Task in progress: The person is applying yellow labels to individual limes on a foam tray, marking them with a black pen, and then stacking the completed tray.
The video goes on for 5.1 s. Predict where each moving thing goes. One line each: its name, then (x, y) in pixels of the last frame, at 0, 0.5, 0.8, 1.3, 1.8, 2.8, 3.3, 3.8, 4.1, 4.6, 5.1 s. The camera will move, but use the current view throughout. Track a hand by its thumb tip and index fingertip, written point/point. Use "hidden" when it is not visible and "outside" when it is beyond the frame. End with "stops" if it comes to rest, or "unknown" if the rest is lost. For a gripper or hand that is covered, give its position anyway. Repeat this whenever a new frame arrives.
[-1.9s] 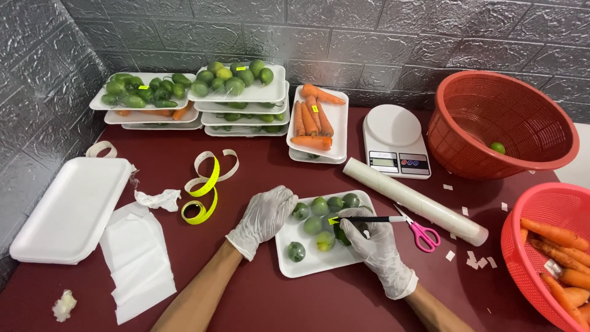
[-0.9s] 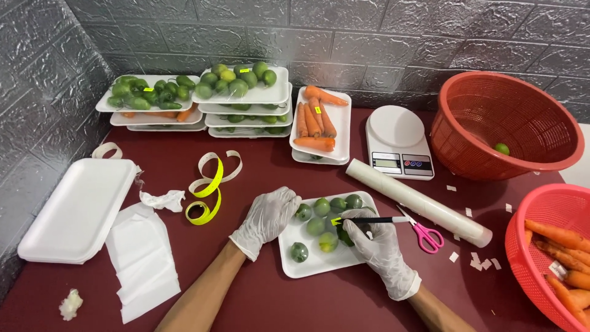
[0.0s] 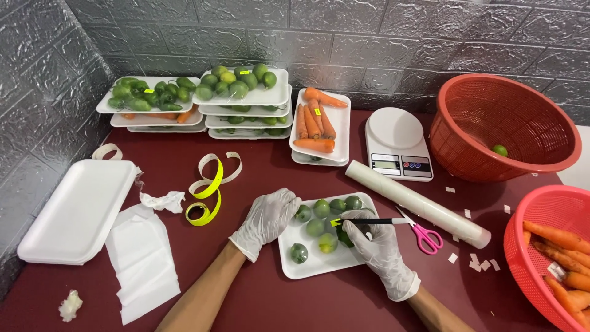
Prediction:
black pen with white ends: (373, 221) (373, 219) (374, 219) (388, 217) (373, 222) (374, 221) (373, 221) (374, 221) (375, 220) (376, 219) (390, 230)
left hand: (297, 199)/(287, 211) (296, 199)/(287, 211) (296, 198)/(287, 211) (296, 199)/(289, 211) (296, 199)/(287, 212) (296, 199)/(287, 211) (296, 199)/(287, 211) (296, 199)/(287, 212) (297, 199)/(288, 211) (298, 200)/(288, 212) (271, 204)/(292, 173)
right hand: (346, 223)/(342, 220) (347, 222)/(344, 220) (348, 221)/(344, 220) (358, 215)/(356, 211) (345, 224)/(343, 221) (346, 221)/(344, 222) (346, 223)/(344, 223) (347, 221)/(345, 221) (348, 220)/(345, 222) (348, 220)/(347, 224) (363, 221)/(359, 212)

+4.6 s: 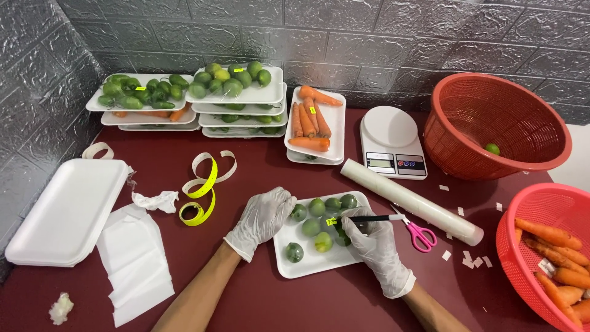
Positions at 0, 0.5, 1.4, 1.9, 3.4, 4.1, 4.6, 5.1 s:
black pen with white ends: (371, 218) (384, 228) (361, 241) (369, 248) (275, 189) stops
wrapped foam tray of limes: (324, 234) (324, 234) (324, 234) (324, 234) (332, 231) (344, 207) (333, 198) (247, 149)
left hand: (292, 198)/(282, 210) (265, 202)/(287, 172) (318, 219)/(324, 195) (324, 233)/(337, 223) (282, 197)/(285, 201) (265, 175)/(304, 180) (305, 200)/(324, 189) (207, 162)/(233, 141)
right hand: (343, 218)/(341, 222) (357, 219)/(353, 210) (348, 239)/(349, 232) (345, 246)/(345, 240) (385, 195)/(387, 182) (390, 197)/(369, 195) (401, 189)/(363, 182) (354, 213)/(343, 203)

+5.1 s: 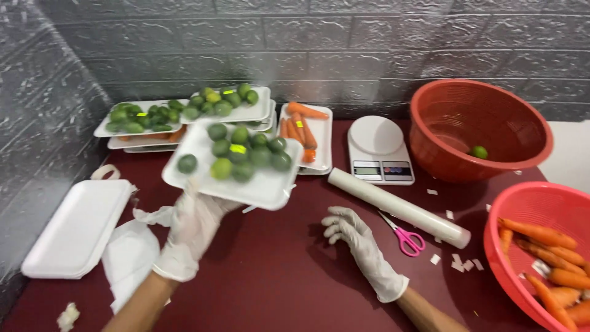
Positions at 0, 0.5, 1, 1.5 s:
wrapped foam tray of limes: (233, 163) (143, 103) stops
left hand: (193, 176)/(219, 157) (89, 154)/(153, 144) (103, 112)/(119, 103) (109, 113)/(125, 108)
right hand: (340, 220)/(331, 211) (317, 240)/(313, 238) (317, 240)/(313, 247) (316, 243)/(315, 247)

